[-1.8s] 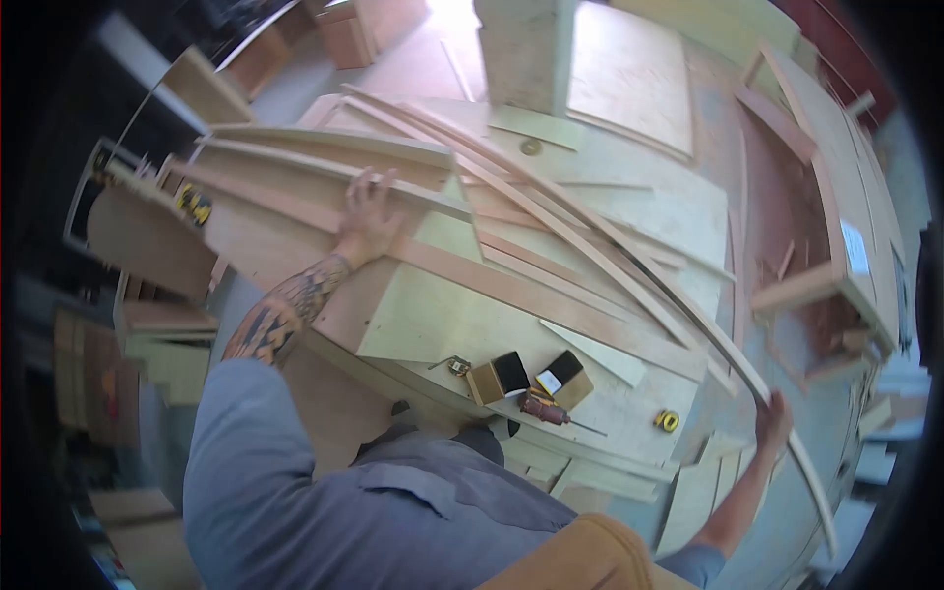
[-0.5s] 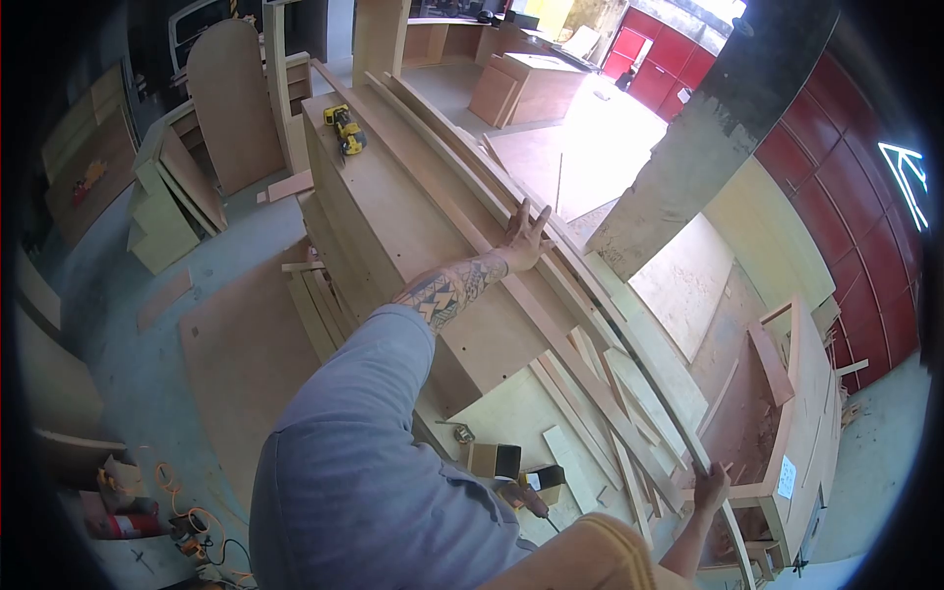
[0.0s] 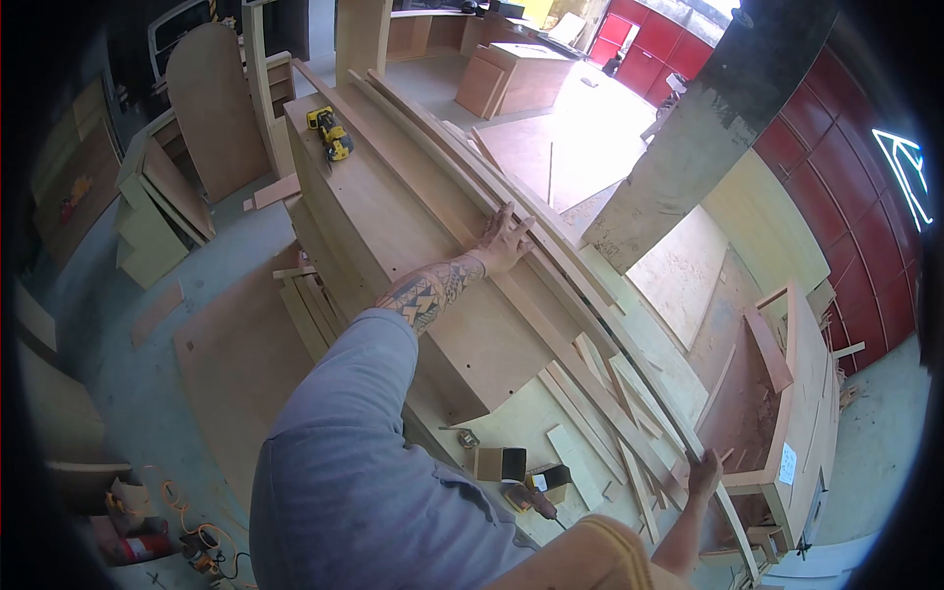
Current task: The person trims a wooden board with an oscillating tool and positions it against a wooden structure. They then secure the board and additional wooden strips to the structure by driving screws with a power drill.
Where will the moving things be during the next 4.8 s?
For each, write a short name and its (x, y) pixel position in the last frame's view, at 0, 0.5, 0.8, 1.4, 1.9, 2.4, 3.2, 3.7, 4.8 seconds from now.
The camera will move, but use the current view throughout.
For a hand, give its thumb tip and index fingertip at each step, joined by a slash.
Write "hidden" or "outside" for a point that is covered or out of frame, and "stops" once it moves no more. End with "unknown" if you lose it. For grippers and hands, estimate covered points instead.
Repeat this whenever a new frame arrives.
long pale wooden strip: (543, 248) (541, 251) (536, 255) (550, 265) (540, 256) (536, 243) (535, 241) (531, 236) (497, 186)
left hand: (531, 246)/(532, 217) (532, 251)/(532, 222) (536, 244)/(525, 219) (525, 249)/(530, 226) (540, 255)/(541, 236) (532, 255)/(533, 234) (543, 259)/(543, 236) (535, 252)/(541, 224) (235, 307)/(234, 307)
right hand: (689, 453)/(704, 460) (699, 454)/(712, 454) (675, 443)/(691, 441) (664, 421)/(680, 421) (662, 416)/(682, 403) (663, 387)/(666, 384) (633, 345)/(643, 335) (575, 274)/(574, 271) (516, 215)/(532, 203)

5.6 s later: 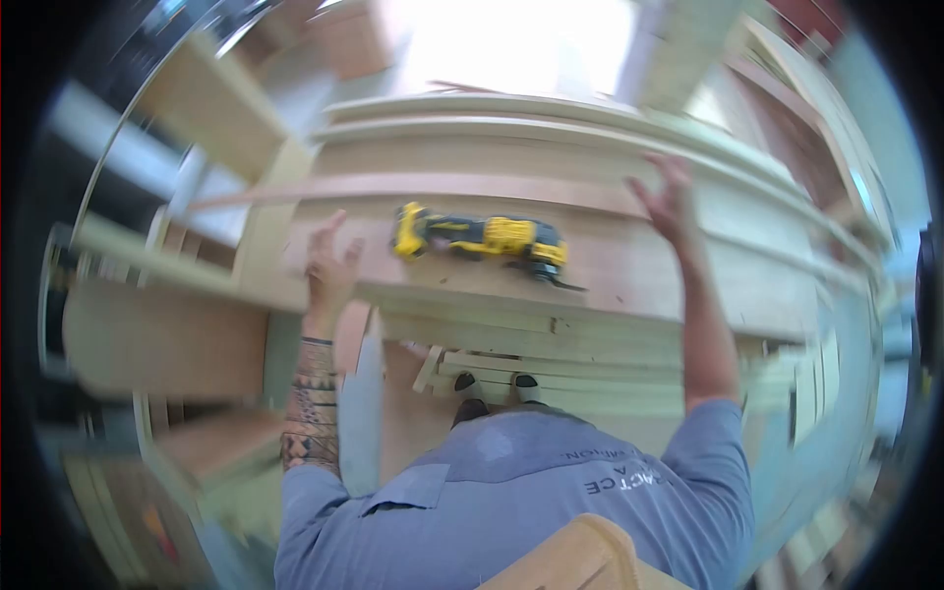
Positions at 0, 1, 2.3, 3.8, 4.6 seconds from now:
flat reddish plywood strip: (590, 196) (652, 154) (598, 371) (694, 364) (665, 358)
left hand: (359, 246)/(342, 220) (450, 179)/(433, 142) (515, 370)/(517, 357) (631, 398)/(623, 388) (709, 425)/(698, 421)
right hand: (632, 181)/(647, 158) (635, 445)/(645, 441) (662, 376)/(654, 372) (759, 359)/(758, 357) (753, 333)/(750, 334)

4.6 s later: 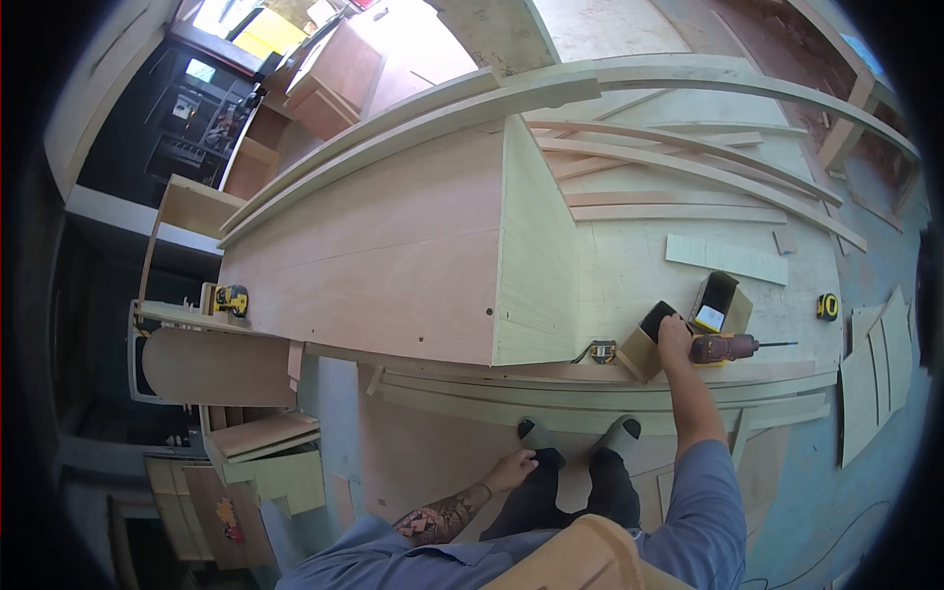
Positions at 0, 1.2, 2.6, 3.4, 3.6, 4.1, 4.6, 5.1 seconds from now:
long pale wooden strip: (457, 117) (457, 117) (457, 117) (457, 117) (457, 117) (457, 117) (237, 226) (248, 219)
red and yellow cordless drill: (721, 348) (721, 348) (327, 479) (244, 424) (216, 407) (180, 328) (196, 276) (194, 280)
small black screw: hidden hidden hidden (248, 361) (225, 343) (176, 269) (200, 223) (202, 223)
left hand: (537, 463)/(533, 454) (654, 392)/(657, 374) (330, 493)/(330, 473) (252, 429)/(247, 419) (220, 406)/(219, 400) (181, 327)/(181, 323) (196, 280)/(198, 274) (222, 248)/(225, 244)
right hand: (667, 325)/(666, 326) (691, 439)/(694, 431) (394, 428)/(390, 426) (235, 359)/(236, 357) (210, 343)/(212, 342) (179, 281)/(184, 281) (242, 236)/(238, 222) (252, 228)/(249, 220)

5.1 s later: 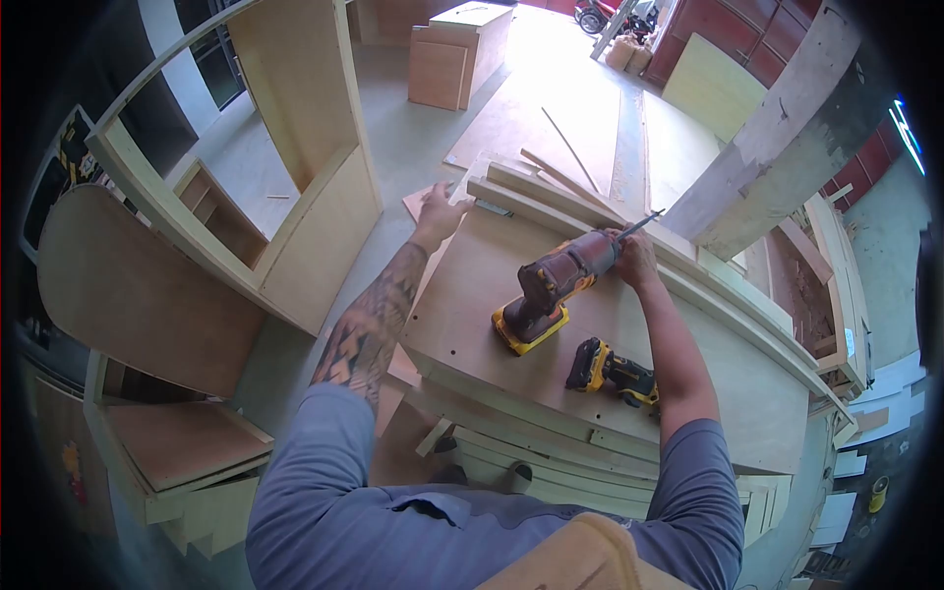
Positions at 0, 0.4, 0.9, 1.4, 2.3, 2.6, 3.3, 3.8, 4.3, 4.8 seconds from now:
long pale wooden strip: (686, 286) (686, 277) (679, 269) (679, 271) (678, 273) (674, 271) (678, 281) (680, 284) (672, 273) (670, 274)
red and yellow cordless drill: (558, 283) (558, 283) (558, 283) (558, 283) (558, 283) (558, 283) (561, 286) (459, 248) (407, 285) (421, 278)
small black screw: (658, 212) (658, 212) (658, 212) (658, 212) (658, 212) (658, 212) (657, 214) (608, 152) (468, 201) (484, 203)
left hand: (471, 197)/(449, 181) (484, 196)/(478, 181) (485, 197)/(470, 178) (485, 199)/(469, 181) (490, 199)/(473, 185) (490, 199)/(470, 185) (535, 334)/(555, 276) (474, 286)/(472, 247) (407, 292)/(405, 263) (412, 276)/(418, 255)
right hand: (603, 252)/(604, 237) (608, 256)/(611, 239) (601, 248)/(605, 233) (607, 252)/(606, 234) (596, 250)/(602, 226) (536, 221)/(540, 201) (526, 214)/(539, 207) stops

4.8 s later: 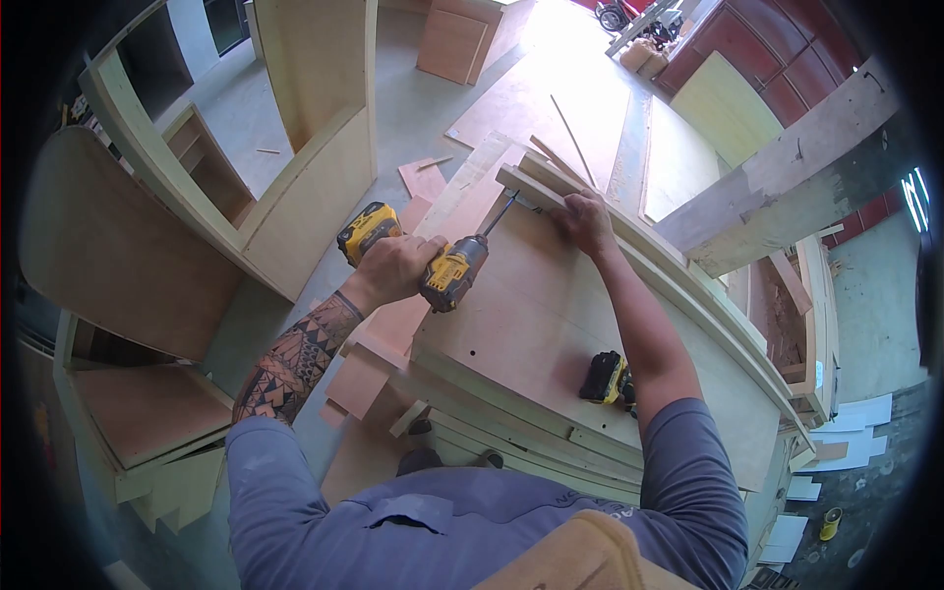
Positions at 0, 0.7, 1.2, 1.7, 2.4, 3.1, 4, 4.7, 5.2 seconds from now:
long pale wooden strip: (687, 298) (689, 294) (686, 297) (687, 298) (687, 300) (700, 321) (721, 307) stops
red and yellow cordless drill: (443, 268) (444, 272) (444, 269) (443, 263) (445, 259) (437, 242) (380, 488) (569, 565) (671, 535)
left hand: (432, 265)/(442, 242) (435, 273)/(440, 249) (439, 274)/(446, 244) (440, 271)/(447, 240) (443, 269)/(450, 244) (437, 264)/(444, 237) (400, 513)/(398, 503) (584, 588)/(590, 583) (689, 558)/(693, 552)
right hand: (554, 210)/(569, 210) (553, 213)/(563, 205) (554, 213)/(564, 206) (554, 214)/(562, 208) (553, 214)/(563, 208) (555, 215)/(561, 207) (655, 540)/(660, 524) (624, 589)/(617, 588) (725, 540)/(725, 535)

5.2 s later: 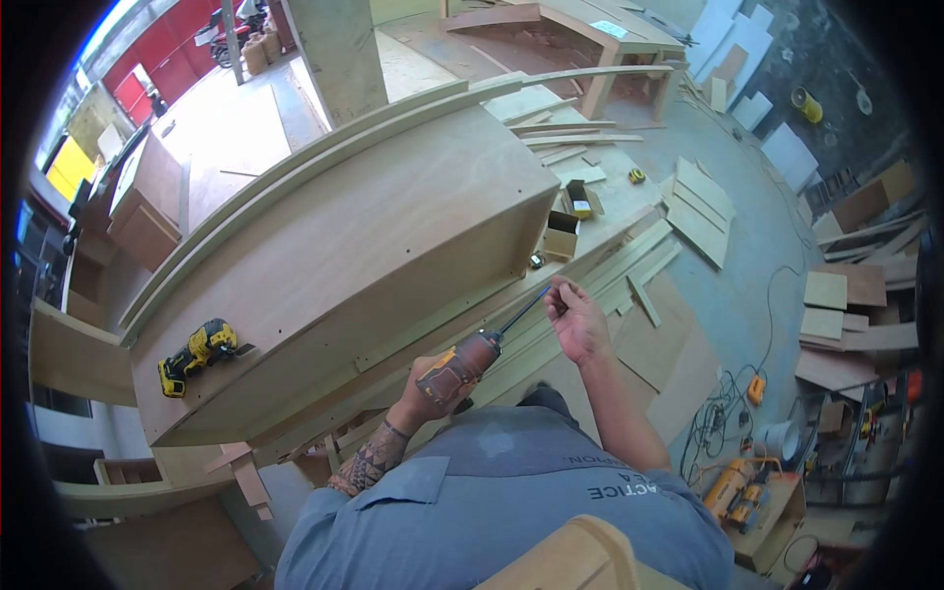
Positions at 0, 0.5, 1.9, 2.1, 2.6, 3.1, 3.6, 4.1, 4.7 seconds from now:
long pale wooden strip: (386, 128) (386, 128) (381, 144) (376, 146) (369, 144) (368, 143) (369, 149) (373, 152) (386, 149)
red and yellow cordless drill: (457, 370) (506, 259) (494, 306) (501, 303) (505, 308) (511, 303) (513, 245) (483, 177) (475, 160)
small black screw: (552, 288) (528, 150) (437, 166) (445, 172) (447, 187) (454, 182) (473, 119) (473, 86) (479, 92)
left hand: (475, 386)/(470, 373) (524, 265)/(501, 244) (511, 292)/(489, 289) (520, 297)/(495, 297) (526, 302)/(498, 300) (532, 296)/(501, 294) (531, 244)/(495, 227) (478, 180)/(471, 154) (466, 161)/(467, 143)
right hand: (567, 286)/(558, 281) (531, 141)/(520, 143) (481, 90)/(484, 107) (477, 91)/(464, 101) (481, 84)/(478, 93) (482, 84)/(481, 94) (475, 91)/(468, 98) (481, 85)/(477, 94) (491, 99)/(494, 93)

